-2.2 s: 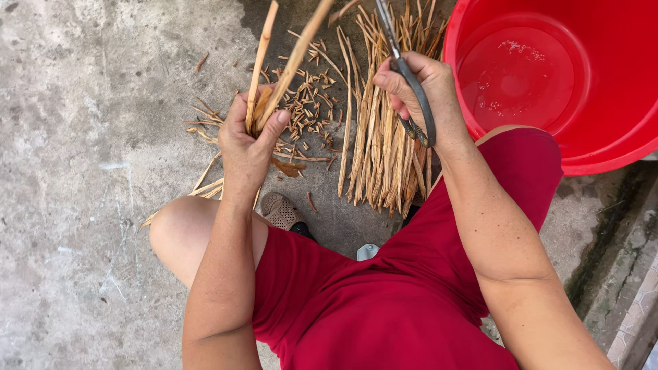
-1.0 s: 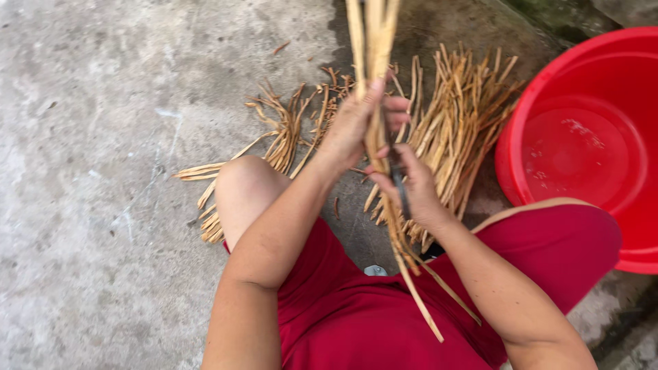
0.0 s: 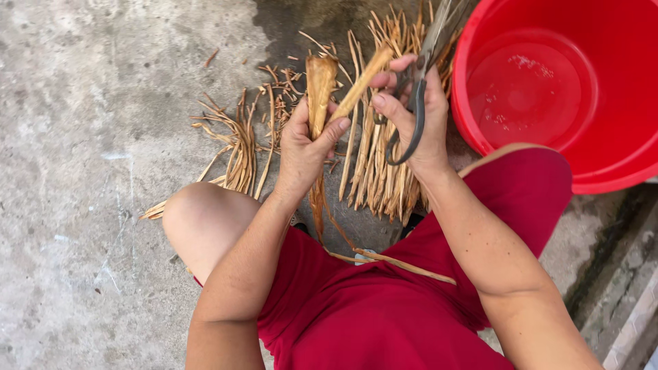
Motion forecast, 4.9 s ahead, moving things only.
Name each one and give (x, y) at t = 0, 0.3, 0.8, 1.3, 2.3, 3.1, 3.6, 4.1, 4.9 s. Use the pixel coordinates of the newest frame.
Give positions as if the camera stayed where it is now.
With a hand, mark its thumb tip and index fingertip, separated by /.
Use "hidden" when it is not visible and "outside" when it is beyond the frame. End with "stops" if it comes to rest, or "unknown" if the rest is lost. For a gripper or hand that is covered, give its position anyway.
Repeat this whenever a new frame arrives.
large dark-handled scissors: (419, 74) (415, 77) (376, 92) (348, 114) (376, 97) (392, 89) (399, 89) (402, 83) (361, 101)
bunch of dried plant stalks: (320, 144) (319, 157) (321, 152) (320, 155) (326, 152) (342, 158) (339, 146) (332, 141) (313, 132)
left hand: (346, 122)/(337, 115) (333, 111)/(334, 107) (330, 110)/(330, 105) (326, 107)/(324, 107) (336, 115)/(343, 107) (353, 130)/(367, 139) (322, 107)/(333, 116) (345, 121)/(339, 114) (314, 99)/(306, 88)
right hand: (377, 97)/(394, 67) (376, 97)/(391, 67) (347, 120)/(361, 83) (326, 143)/(344, 107) (347, 118)/(359, 96) (359, 116)/(372, 86) (361, 117)/(376, 88) (363, 111)/(380, 79) (340, 133)/(357, 86)

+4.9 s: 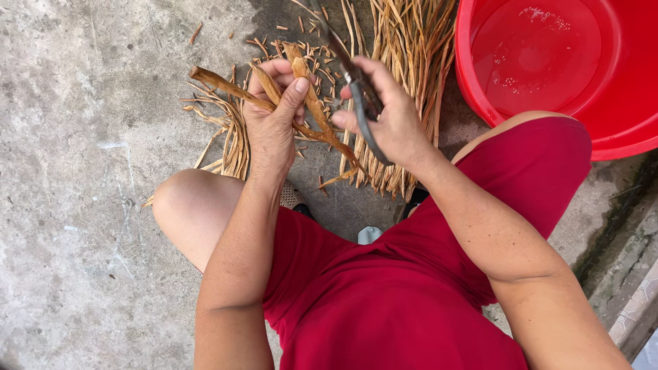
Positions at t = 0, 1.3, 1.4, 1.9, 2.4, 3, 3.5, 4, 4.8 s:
large dark-handled scissors: (354, 80) (362, 79) (366, 78) (407, 48) (393, 53) (374, 64) (341, 92) (337, 98) (496, 95)
bunch of dried plant stalks: (303, 118) (323, 124) (333, 123) (353, 122) (326, 118) (334, 124) (310, 123) (307, 126) (275, 73)
left hand: (301, 81)/(292, 68) (334, 96)/(337, 90) (346, 104)/(347, 93) (343, 106)/(359, 95) (306, 84)/(313, 89) (346, 104)/(340, 95) (305, 79)/(307, 75) (302, 82)/(303, 80) (244, 34)/(246, 42)
right hand: (332, 118)/(350, 63) (339, 110)/(354, 63) (340, 111)/(357, 61) (380, 74)/(388, 28) (361, 86)/(374, 34) (347, 94)/(362, 44) (327, 131)/(343, 77) (323, 132)/(335, 89) (515, 60)/(484, 73)

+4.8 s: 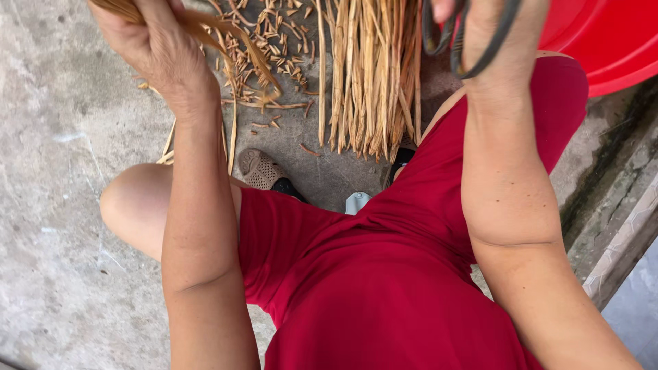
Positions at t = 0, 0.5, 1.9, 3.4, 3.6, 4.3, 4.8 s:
large dark-handled scissors: (465, 26) (562, 29) (422, 14) (364, 43) (378, 45) (356, 73) (354, 81)
bunch of dried plant stalks: (200, 29) (401, 60) hidden hidden hidden hidden hidden
bunch of dried plant stalks: hidden hidden (211, 130) (260, 76) (261, 75) (254, 84) (247, 87)
left hand: outside (407, 87)/(417, 75) (232, 136)/(222, 135) (270, 84)/(285, 57) (259, 81)/(287, 58) (245, 80)/(270, 100) (237, 85)/(265, 84)
right hand: outside outside/(568, 0) outside/(409, 1) (349, 80)/(350, 36) (358, 81)/(363, 35) (343, 111)/(350, 60) (342, 118)/(347, 66)

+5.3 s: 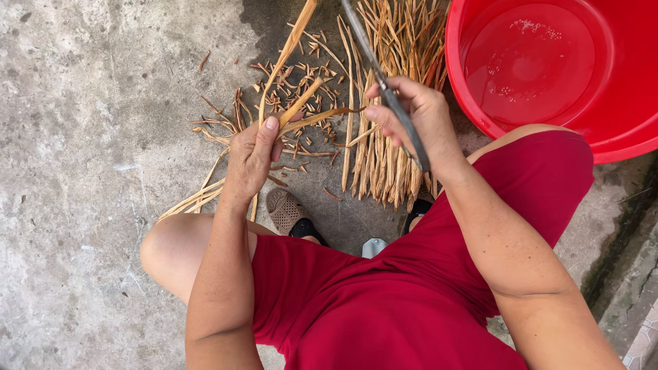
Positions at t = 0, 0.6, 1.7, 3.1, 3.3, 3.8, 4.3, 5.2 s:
large dark-handled scissors: (383, 87) (407, 63) (361, 101) (387, 74) (374, 79) (322, 167) (345, 138) (388, 84)
bunch of dried plant stalks: (269, 121) (263, 151) (202, 127) (359, 132) (350, 136) (278, 138) (260, 137) (318, 157)
left hand: (271, 117)/(296, 116) (280, 156)/(292, 149) (198, 109)/(222, 110) (352, 248)/(378, 175) (295, 175)/(293, 110) (253, 75)/(262, 48) (249, 91)/(270, 77) (341, 135)/(349, 119)
right hand: (367, 113)/(370, 98) (387, 79)/(387, 75) (346, 115)/(346, 109) (355, 100)/(368, 75) (342, 115)/(354, 86) (313, 190)/(308, 156) (347, 165)/(337, 122) (366, 118)/(378, 61)

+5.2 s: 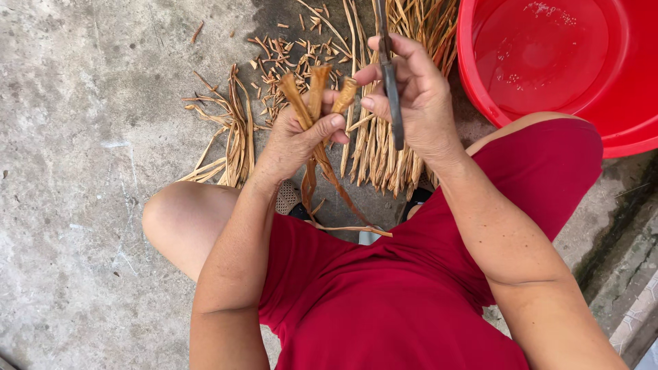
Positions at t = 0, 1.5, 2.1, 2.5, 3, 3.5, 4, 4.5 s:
large dark-handled scissors: (387, 66) (335, 108) (335, 103) (337, 99) (363, 82) (381, 70) (372, 72) (374, 81)
bunch of dried plant stalks: (314, 139) (307, 140) (304, 143) (302, 142) (322, 134) (326, 140) (320, 125) (321, 133)
left hand: (337, 118)/(346, 101) (309, 92)/(307, 87) (309, 94)/(307, 90) (308, 94)/(308, 92) (337, 107)/(332, 92) (331, 113)/(340, 104) (341, 112)/(329, 103) (335, 115)/(331, 106)
right hand: (362, 100)/(377, 41) (318, 142)/(332, 91) (319, 139)/(333, 95) (324, 127)/(329, 102) (338, 108)/(351, 67) (351, 96)/(360, 58) (344, 101)/(358, 61) (344, 103)/(361, 66)

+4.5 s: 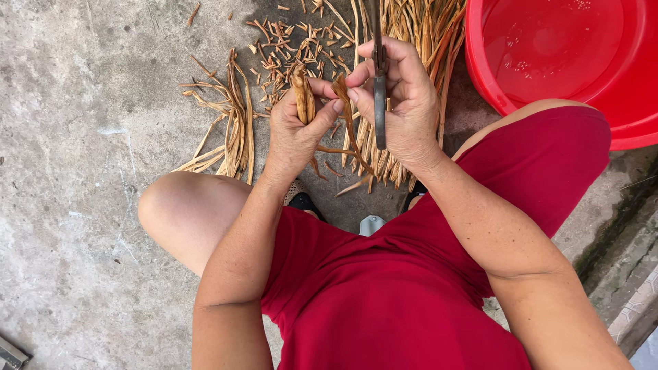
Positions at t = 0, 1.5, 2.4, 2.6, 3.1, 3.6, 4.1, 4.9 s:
large dark-handled scissors: (379, 68) (384, 70) (344, 88) (343, 88) (354, 71) (357, 75) (387, 56) (366, 65)
bunch of dried plant stalks: (324, 123) (319, 119) (311, 118) (310, 118) (317, 117) (326, 121) (328, 123) (314, 118)
left hand: (339, 103)/(334, 95) (345, 105)/(335, 90) (311, 72)/(310, 69) (310, 72)/(308, 67) (319, 74)/(315, 72) (344, 105)/(337, 93) (318, 87)/(339, 92) (316, 76)/(317, 76)
right hand: (348, 92)/(366, 52) (351, 91)/(369, 65) (324, 126)/(342, 74) (324, 127)/(343, 82) (332, 103)/(346, 81) (328, 94)/(339, 61) (352, 77)/(359, 42) (337, 96)/(348, 58)

